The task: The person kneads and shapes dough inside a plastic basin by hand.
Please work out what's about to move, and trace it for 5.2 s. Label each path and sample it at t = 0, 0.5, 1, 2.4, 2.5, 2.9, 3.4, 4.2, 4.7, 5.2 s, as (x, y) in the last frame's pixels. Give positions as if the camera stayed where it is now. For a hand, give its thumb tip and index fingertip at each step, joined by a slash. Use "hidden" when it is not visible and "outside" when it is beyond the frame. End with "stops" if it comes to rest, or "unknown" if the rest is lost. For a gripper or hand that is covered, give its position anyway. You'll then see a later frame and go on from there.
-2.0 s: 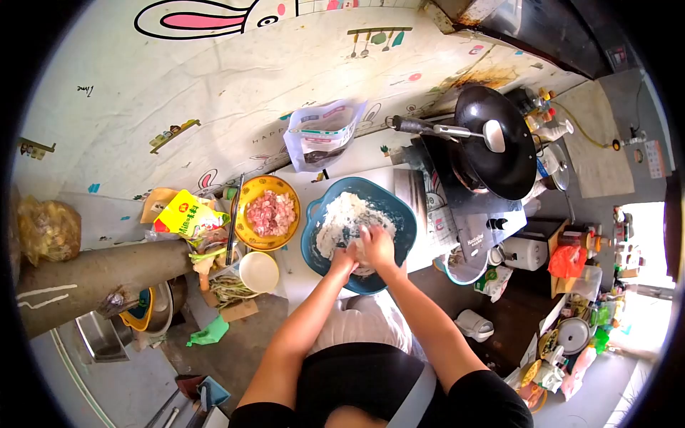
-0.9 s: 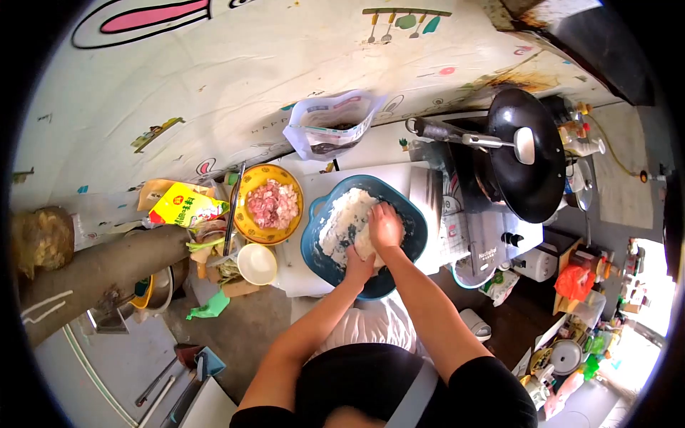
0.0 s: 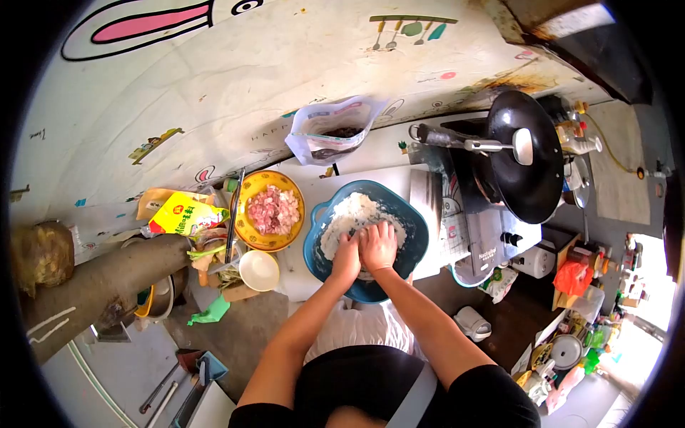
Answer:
left hand: (362, 248)/(361, 233) (369, 256)/(358, 235) (360, 248)/(362, 247) (362, 254)/(358, 249) (361, 254)/(357, 250) (346, 256)/(340, 240) (347, 255)/(340, 235) (345, 240)/(357, 241) (340, 241)/(350, 244) (360, 252)/(364, 249)
right hand: (363, 232)/(368, 230) (372, 218)/(376, 217) (382, 227)/(384, 235) (371, 218)/(376, 222) (371, 220)/(377, 225) (344, 233)/(355, 227) (355, 210)/(362, 206) (357, 255)/(365, 242) (357, 229)/(360, 221) (357, 219)/(365, 214)

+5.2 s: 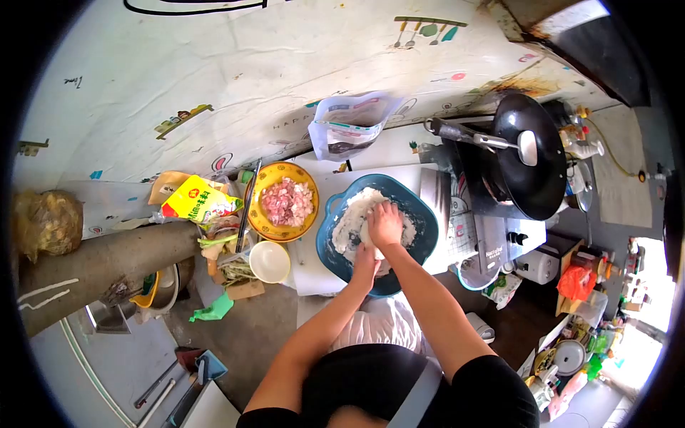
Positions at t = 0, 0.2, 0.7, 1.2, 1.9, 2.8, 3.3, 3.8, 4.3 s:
white dough lump: (374, 236) (377, 241) (367, 248) (374, 234) (378, 244) (377, 237) (376, 244) (362, 233) (367, 229)
left hand: (371, 246)/(374, 244) (363, 241)/(371, 240) (351, 235)/(366, 238) (368, 243)/(363, 239) (373, 249)/(368, 237) (385, 256)/(375, 249) (363, 239)/(371, 235) (361, 231)/(352, 235) (364, 251)/(356, 238)
right hand: (369, 213)/(377, 209) (384, 214)/(386, 215) (362, 242)/(364, 239) (370, 211)/(374, 211) (395, 215)/(397, 219) (377, 207)/(381, 205) (387, 215)/(385, 220) (363, 220)/(362, 214) (366, 203)/(371, 200)

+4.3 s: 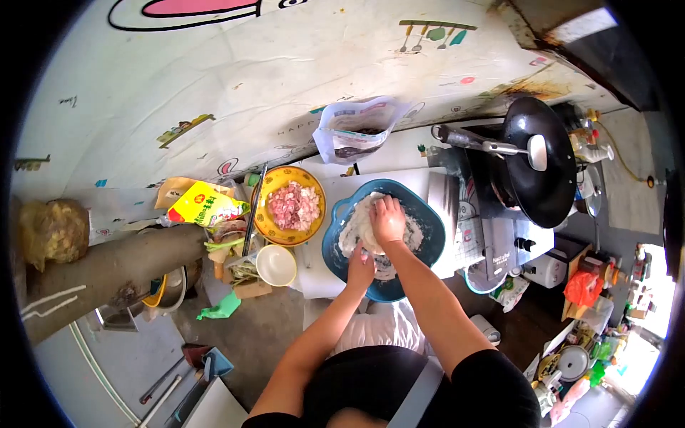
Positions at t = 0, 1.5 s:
white dough lump: (374, 234) (397, 236)
left hand: (370, 256)/(363, 243) (387, 237)/(380, 232)
right hand: (373, 207)/(378, 205) (404, 223)/(406, 214)

